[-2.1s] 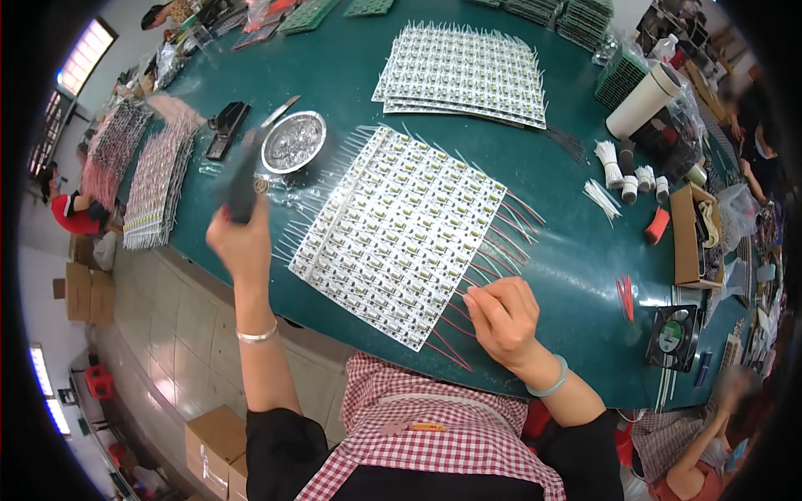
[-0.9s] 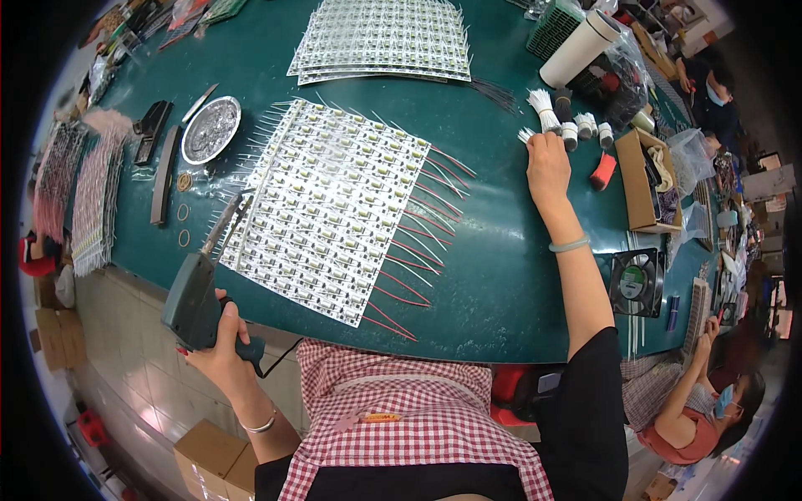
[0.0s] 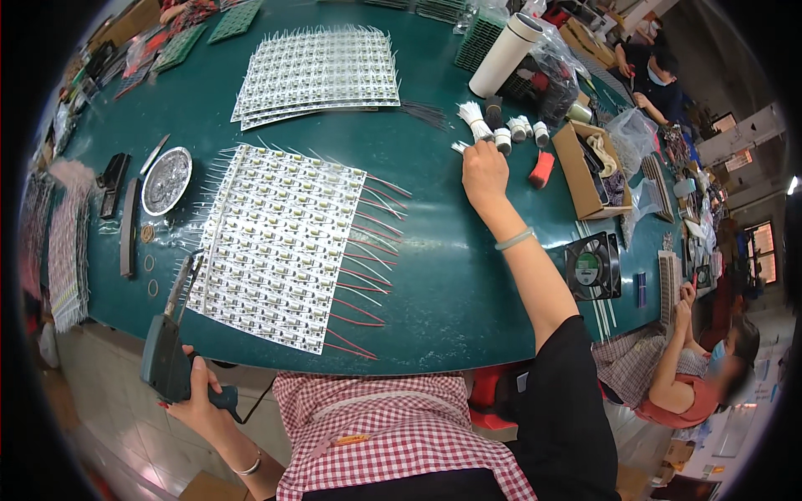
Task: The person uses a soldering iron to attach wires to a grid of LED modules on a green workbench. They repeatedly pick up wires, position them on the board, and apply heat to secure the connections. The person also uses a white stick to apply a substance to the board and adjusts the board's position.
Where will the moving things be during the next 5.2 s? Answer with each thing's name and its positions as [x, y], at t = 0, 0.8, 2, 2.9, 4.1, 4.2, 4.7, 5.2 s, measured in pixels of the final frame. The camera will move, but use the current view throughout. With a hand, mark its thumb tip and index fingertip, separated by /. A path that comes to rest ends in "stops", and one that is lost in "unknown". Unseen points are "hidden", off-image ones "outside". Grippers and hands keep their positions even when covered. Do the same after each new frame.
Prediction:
dark green soldering gun: [169, 348] [184, 361] [285, 371] [295, 370] [290, 375] [289, 377] [282, 384] [292, 385]
small bunch of white wires: hidden [445, 201] [342, 301] [341, 299] [341, 298] [341, 298] [342, 314] [340, 314]
left hand: [196, 358]/[179, 345] [212, 375]/[186, 358] [303, 394]/[292, 383] [306, 390]/[296, 382] [304, 392]/[295, 384] [304, 393]/[294, 383] [301, 402]/[289, 390] [305, 404]/[295, 394]
right hand: [470, 159]/[468, 157] [467, 197]/[456, 197] [362, 310]/[350, 301] [360, 313]/[348, 298] [360, 313]/[349, 299] [360, 313]/[349, 299] [362, 326]/[349, 316] [355, 323]/[346, 314]

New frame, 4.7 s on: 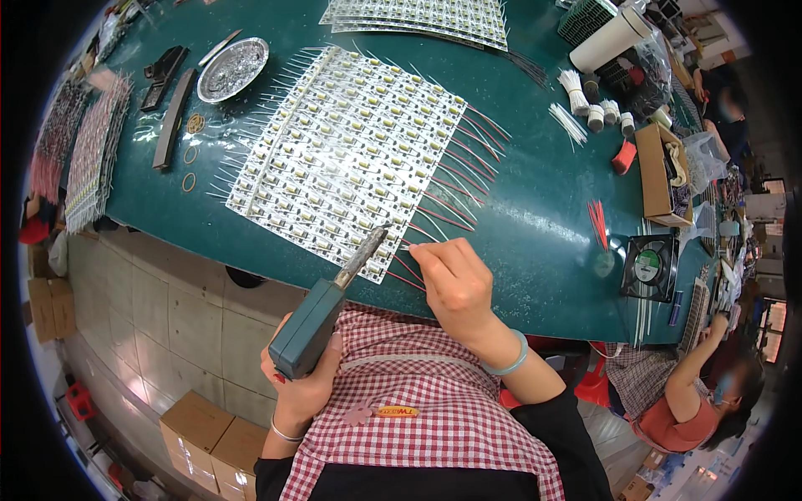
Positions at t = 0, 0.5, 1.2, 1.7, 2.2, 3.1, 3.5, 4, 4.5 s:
dark green soldering gun: [317, 316] [329, 319] [318, 328] [315, 337] [322, 337] [315, 343] [310, 350] [319, 350] [308, 357]
small bunch of white wires: [409, 245] [405, 245] [404, 244] [398, 260] [396, 259] [397, 257] [394, 273] stops
left hand: [336, 340]/[324, 323] [339, 344]/[330, 329] [335, 348]/[326, 334] [330, 357]/[321, 340] [334, 360]/[324, 346] [331, 362]/[321, 348] [325, 369]/[316, 355] stops
right hand: [427, 264]/[419, 249] [418, 259]/[413, 247] [417, 256]/[412, 247] [412, 277]/[407, 263] [411, 271]/[405, 262] [412, 270]/[405, 262] [408, 287]/[405, 279] stops

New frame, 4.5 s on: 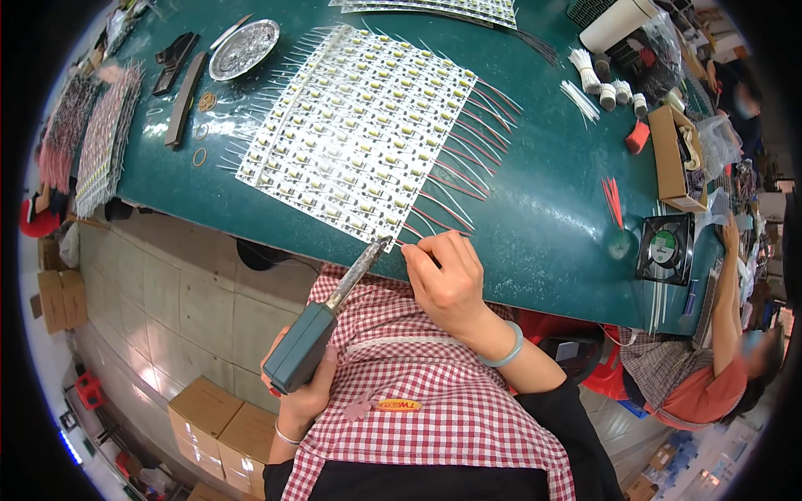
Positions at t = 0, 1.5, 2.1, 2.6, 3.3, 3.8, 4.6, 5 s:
dark green soldering gun: [309, 334] [286, 147] [306, 108] [292, 118] [274, 132] [270, 142] [259, 125] [318, 91]
small bunch of black wires: hidden hidden hidden [507, 43] [506, 39] [522, 34] [488, 73] [468, 97]
left hand: [328, 352]/[317, 337] [316, 178]/[283, 134] [336, 140]/[313, 112] [323, 148]/[300, 124] [303, 167]/[288, 144] [295, 174]/[268, 137] [292, 156]/[262, 118] [350, 123]/[328, 93]
right hand: [413, 258]/[408, 249] [538, 69]/[544, 48] [518, 52]/[519, 52] [519, 51]/[518, 48] [517, 48]/[517, 45] [536, 62]/[535, 61] [519, 116]/[510, 106] [480, 105]/[475, 95]

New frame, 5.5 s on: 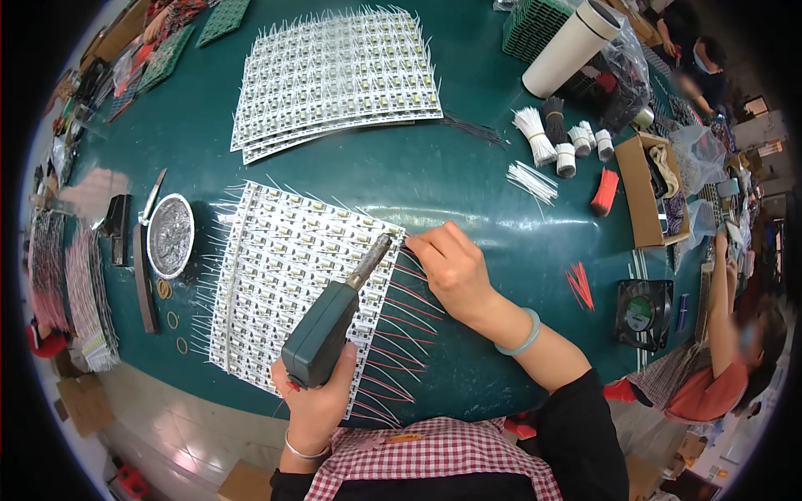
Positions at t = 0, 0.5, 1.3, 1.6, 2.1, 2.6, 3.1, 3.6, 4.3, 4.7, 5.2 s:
dark green soldering gun: [330, 319] [342, 312] [330, 323] [325, 332] [332, 334] [340, 332] [325, 338] [322, 344] [335, 332] [343, 328] [345, 329]
small bunch of black wires: [405, 239] [406, 239] [406, 238] [407, 247] [402, 253] [402, 255] [402, 254] [439, 264] [404, 252] stops
left hand: [351, 349]/[331, 335] [356, 339]/[344, 329] [351, 350]/[336, 336] [349, 355]/[330, 340] [351, 361]/[332, 343] [353, 356]/[340, 345] [346, 363]/[333, 350] [342, 368]/[325, 352] [350, 357]/[337, 345] [352, 352]/[342, 344] [353, 353]/[344, 345]
right hand: [422, 254]/[413, 241] [422, 255]/[416, 242] [424, 256]/[415, 240] [425, 263]/[417, 245] [422, 274]/[412, 254] [421, 274]/[411, 255] [421, 273]/[411, 254] [462, 275]/[450, 260] [421, 267]/[413, 256] stops

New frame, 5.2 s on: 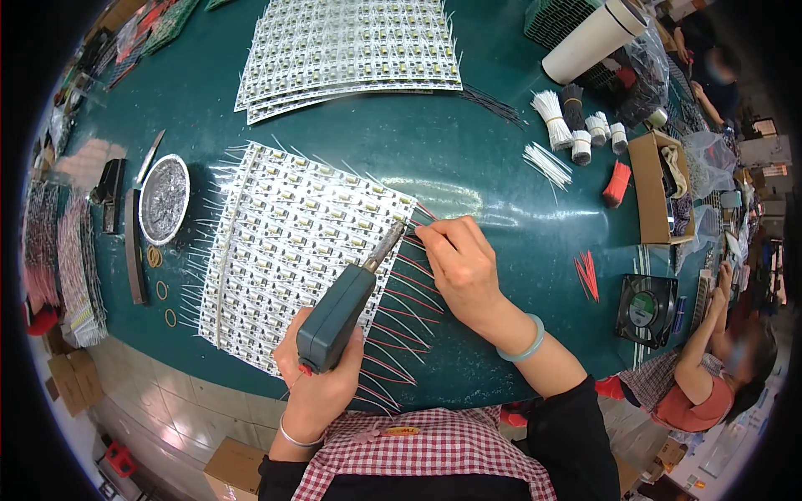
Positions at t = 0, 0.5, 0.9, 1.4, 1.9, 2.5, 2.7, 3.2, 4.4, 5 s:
dark green soldering gun: [346, 303] [125, 365] [157, 295] [297, 319] [333, 325] [342, 328] [326, 333] [329, 332] [290, 318] [289, 320]
small bunch of black wires: [414, 225] [411, 227] [422, 233] [414, 249] [404, 245] [405, 246] [405, 246] [406, 244] [417, 245] [414, 248]
left hand: [353, 329]/[344, 321] [157, 344]/[135, 331] [184, 318]/[167, 289] [327, 350]/[306, 318] [352, 352]/[337, 340] [353, 351]/[343, 346] [345, 354]/[334, 343] [346, 355]/[334, 345] [322, 351]/[298, 320] [322, 357]/[293, 315]
right hand: [433, 246]/[424, 229] [432, 247]/[421, 228] [441, 250]/[433, 234] [434, 262]/[427, 251] [423, 258]/[415, 247] [420, 256]/[415, 246] [420, 256]/[415, 246] [421, 255]/[416, 247] [436, 268]/[427, 250] [499, 243]/[502, 236]

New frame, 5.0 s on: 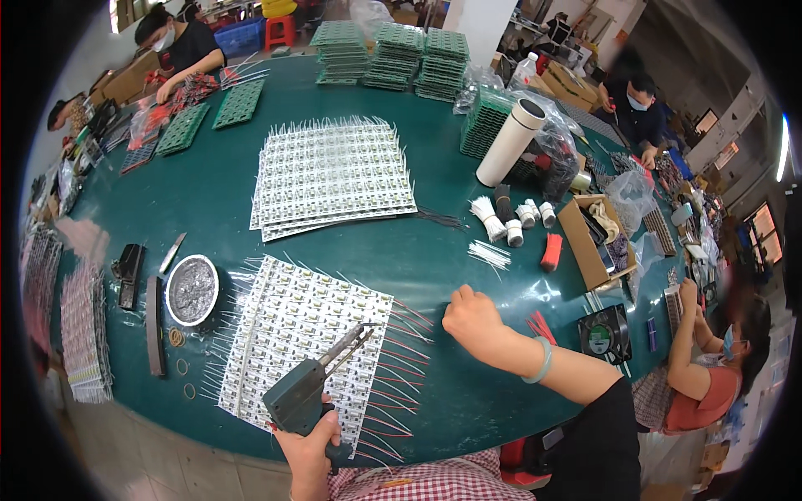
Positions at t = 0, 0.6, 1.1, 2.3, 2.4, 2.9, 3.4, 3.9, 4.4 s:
dark green soldering gun: [305, 388] [302, 398] [329, 406] [336, 406] [341, 404] [334, 406] [328, 413] [333, 418] [339, 418]
small bunch of black wires: [395, 330] [393, 331] [385, 341] [385, 342] [385, 342] [385, 343] [388, 344] [382, 354] [381, 355]
left hand: [333, 415]/[307, 386] [330, 421]/[309, 395] [349, 426]/[335, 415] [350, 423]/[342, 414] [352, 423]/[344, 415] [348, 422]/[341, 417] [346, 429]/[332, 421] [347, 435]/[336, 426] [348, 432]/[340, 428]
right hand: [461, 321]/[462, 316] [414, 343]/[403, 334] [403, 355]/[393, 342] [401, 357]/[392, 342] [401, 356]/[392, 341] [401, 356]/[392, 342] [403, 357]/[395, 345] [397, 368]/[389, 355] [397, 369]/[388, 355]

